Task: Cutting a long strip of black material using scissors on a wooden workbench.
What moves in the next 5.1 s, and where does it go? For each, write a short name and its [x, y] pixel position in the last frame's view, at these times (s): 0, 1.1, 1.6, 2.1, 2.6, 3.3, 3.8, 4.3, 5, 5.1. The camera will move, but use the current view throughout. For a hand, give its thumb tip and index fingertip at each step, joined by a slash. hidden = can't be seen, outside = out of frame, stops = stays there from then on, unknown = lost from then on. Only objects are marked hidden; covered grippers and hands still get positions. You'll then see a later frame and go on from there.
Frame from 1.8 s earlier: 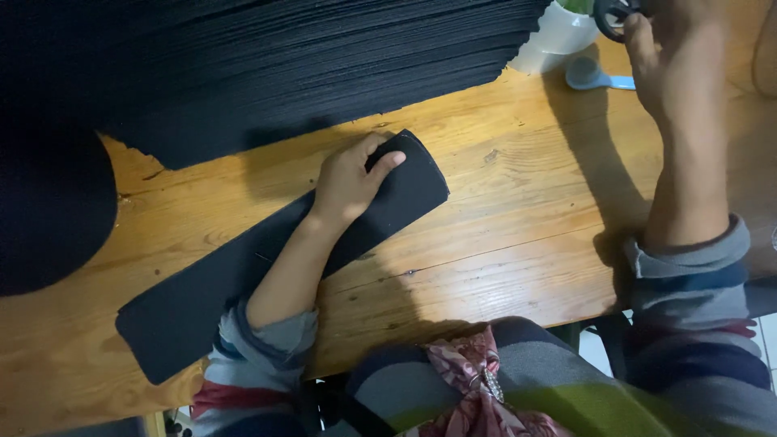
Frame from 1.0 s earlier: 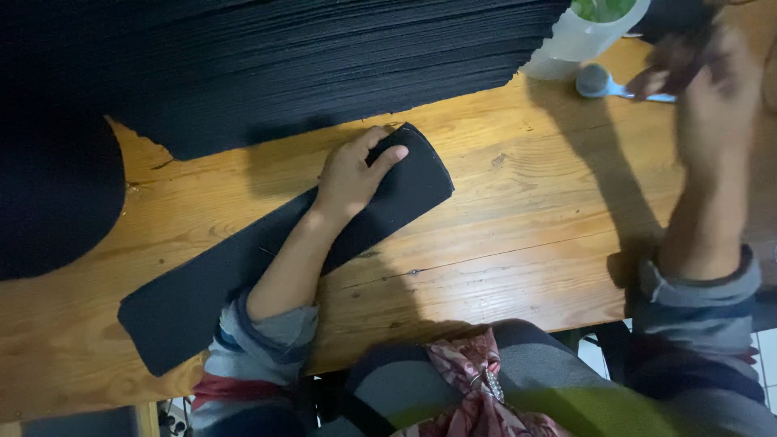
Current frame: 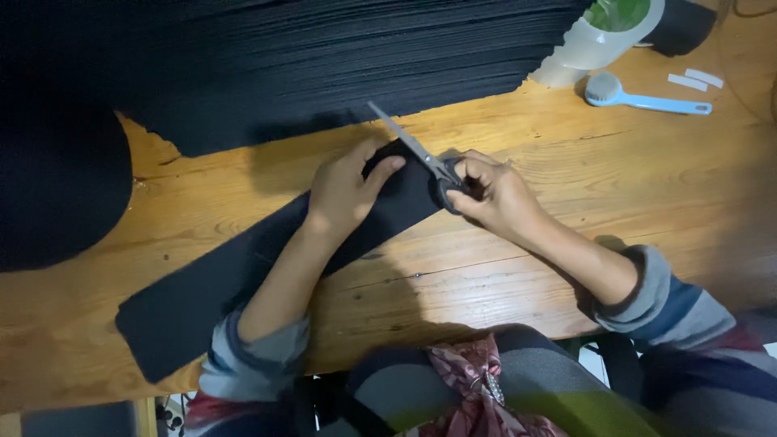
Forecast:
long black fabric strip: [282, 260] [273, 267] [272, 259] [266, 254] [266, 256] [261, 259] [267, 263] [274, 264] [323, 239] [326, 238]
black-handled scissors: [429, 161] [441, 163] [420, 172] [415, 162] [435, 164] [443, 153] [417, 165] [421, 160] [448, 136] [454, 133]
left hand: [398, 153]/[389, 158] [382, 159]/[376, 163] [390, 154]/[383, 161] [383, 152]/[370, 159] [369, 149]/[363, 153] [373, 153]/[363, 153] [389, 163]/[381, 160] [399, 162]/[392, 149] [340, 237]/[323, 186] [334, 253]/[317, 196]
right hand: [446, 197]/[455, 186] [445, 196]/[453, 196] [436, 207]/[445, 199] [429, 196]/[439, 189] [438, 199]/[446, 198] [428, 203]/[442, 188] [433, 201]/[447, 193] [446, 198]/[456, 187] [470, 174]/[480, 163] [473, 170]/[483, 159]

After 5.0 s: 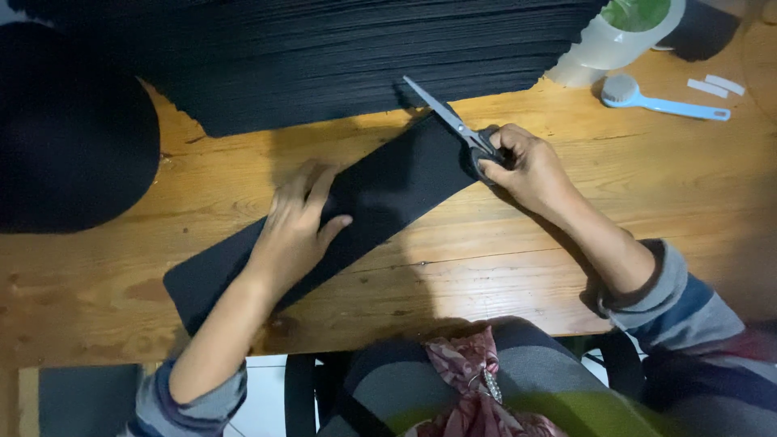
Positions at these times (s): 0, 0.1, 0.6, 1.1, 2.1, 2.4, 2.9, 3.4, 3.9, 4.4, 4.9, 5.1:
long black fabric strip: [334, 220] [336, 219] [331, 221] [336, 224] [344, 238] [344, 237] [345, 237] [345, 232] [346, 239] [384, 221] [425, 163] [440, 151]
black-handled scissors: [461, 129] [467, 126] [464, 126] [469, 130] [477, 122] [473, 124] [482, 121] [505, 119] [524, 124] stops
light blue brush: [657, 104] [657, 104] [657, 104] [657, 104] [657, 104] [657, 104] [657, 104] [657, 104] [654, 105] [616, 80] stops
left hand: [349, 217]/[336, 167] [343, 233]/[330, 177] [374, 179]/[365, 143] [424, 133]/[422, 116] [418, 135]/[420, 132] [422, 132]/[423, 132] [416, 133]/[421, 140] [415, 134]/[416, 140] [422, 141]/[422, 141] [415, 180]/[416, 147] [287, 193]/[288, 163] [283, 186]/[262, 159]
right hand: [481, 167]/[491, 156] [484, 163]/[495, 152] [482, 165]/[490, 156] [486, 165]/[496, 154] [484, 159]/[495, 161] [482, 163]/[492, 163] [490, 157]/[495, 158] [527, 152]/[536, 134] [558, 118]/[556, 107] [520, 145]/[524, 143] [579, 113]/[574, 114] [606, 111]/[603, 111]

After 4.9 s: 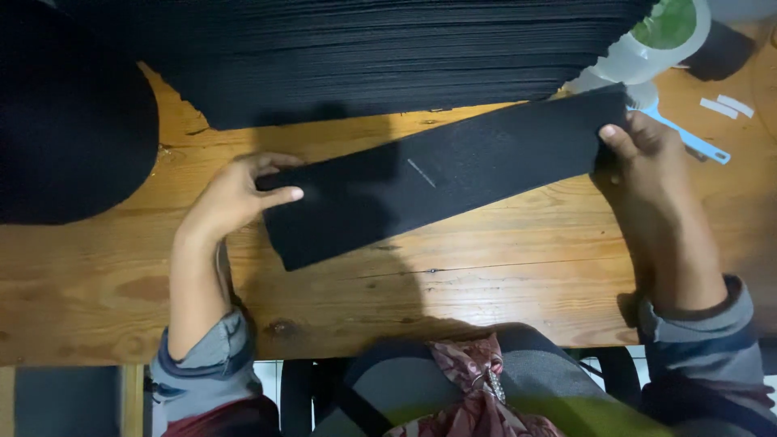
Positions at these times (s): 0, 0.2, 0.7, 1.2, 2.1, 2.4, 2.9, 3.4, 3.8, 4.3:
long black fabric strip: [444, 171] [459, 159] [452, 141] [452, 146] [452, 146] [452, 144] [454, 143] [458, 138] stops
left hand: [301, 194]/[301, 163] [296, 187]/[271, 156] [269, 157]/[237, 152] [251, 148]/[235, 155] [250, 148]/[236, 148] [247, 147]/[233, 148] [246, 144]/[228, 127] [255, 148]/[250, 130] [262, 153]/[224, 135] [267, 154]/[242, 125]
right hand: [602, 129]/[597, 130] [627, 128]/[624, 128] [620, 143]/[620, 126] [627, 143]/[622, 113] [622, 144]/[624, 125] [626, 142]/[629, 148] [623, 141]/[624, 132] [630, 138]/[642, 142] [632, 134]/[654, 145] [636, 130]/[655, 143]

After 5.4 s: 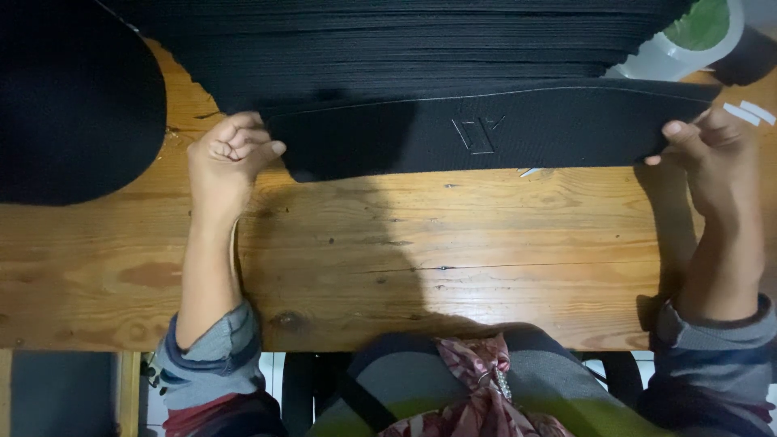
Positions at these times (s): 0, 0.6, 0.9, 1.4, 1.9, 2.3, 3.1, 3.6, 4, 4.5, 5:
long black fabric strip: [484, 130] [456, 136] [416, 142] [415, 142] [413, 145] [438, 144] [459, 144] stops
left hand: [284, 146]/[267, 128] [257, 142]/[240, 126] [223, 138]/[209, 125] [222, 140]/[208, 124] [225, 142]/[209, 130] [251, 144]/[238, 130] [272, 151]/[260, 138] [270, 151]/[258, 143] [270, 150]/[257, 142] [269, 149]/[256, 142] [270, 141]/[257, 139]
right hand: [667, 126]/[674, 135] [641, 133]/[665, 150] [599, 145]/[611, 161] [597, 138]/[608, 158] [595, 141]/[610, 158] [617, 134]/[644, 145] [632, 128]/[654, 139] [640, 126]/[652, 136] [641, 129]/[652, 139] stops

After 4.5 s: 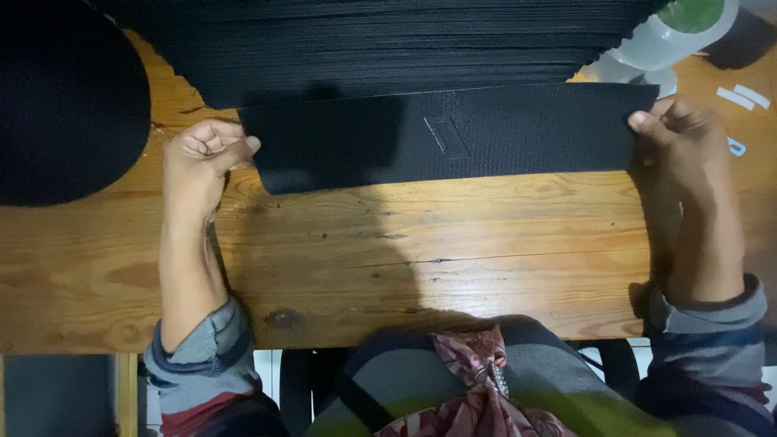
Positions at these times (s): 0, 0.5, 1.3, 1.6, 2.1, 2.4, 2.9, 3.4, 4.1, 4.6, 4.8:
long black fabric strip: [449, 135] [451, 132] [434, 135] [382, 155] [372, 164] [372, 165] [370, 167] [367, 170] [371, 184] [326, 250] [321, 243]
left hand: [258, 143]/[244, 136] [259, 136]/[245, 134] [244, 138]/[232, 136] [191, 153]/[181, 155] [185, 161]/[175, 164] [186, 164]/[176, 163] [182, 170]/[172, 172] [177, 170]/[171, 171] [217, 155]/[190, 124] [482, 155]/[482, 149] [478, 153]/[477, 159]
right hand: [633, 115]/[648, 129] [634, 116]/[650, 129] [617, 118]/[642, 133] [567, 143]/[593, 160] [548, 154]/[576, 168] [549, 152]/[574, 166] [547, 154]/[572, 164] [546, 157]/[570, 167] [539, 160]/[566, 171] [483, 187]/[497, 186] [478, 184]/[491, 183]

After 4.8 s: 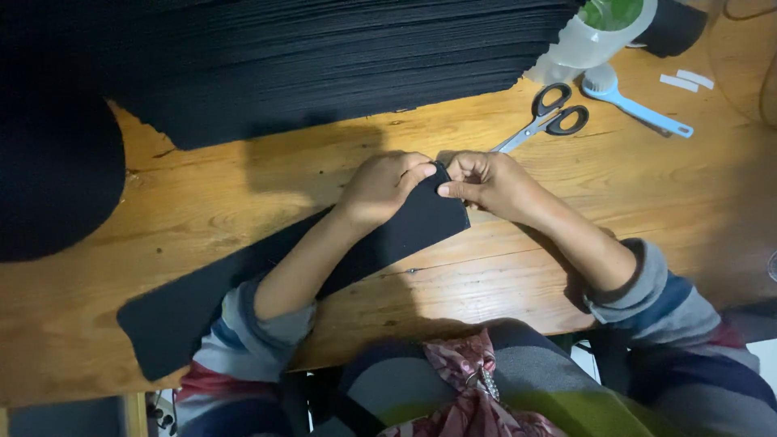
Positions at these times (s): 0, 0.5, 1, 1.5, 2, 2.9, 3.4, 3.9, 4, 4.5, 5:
left hand: [433, 163]/[436, 169] [433, 167]/[433, 164] [435, 169]/[434, 166] [430, 164]/[433, 162] [427, 175]/[420, 181] [418, 166]/[411, 155] [413, 168]/[407, 155] stops
right hand: [442, 192]/[454, 190] [444, 192]/[452, 192] [444, 195]/[454, 193] [448, 205]/[465, 205] [445, 200]/[460, 203] [458, 187]/[460, 203] [454, 187]/[453, 198] [454, 203]/[450, 192] [454, 203]/[449, 192] [450, 195]/[448, 184] [451, 197]/[447, 188]

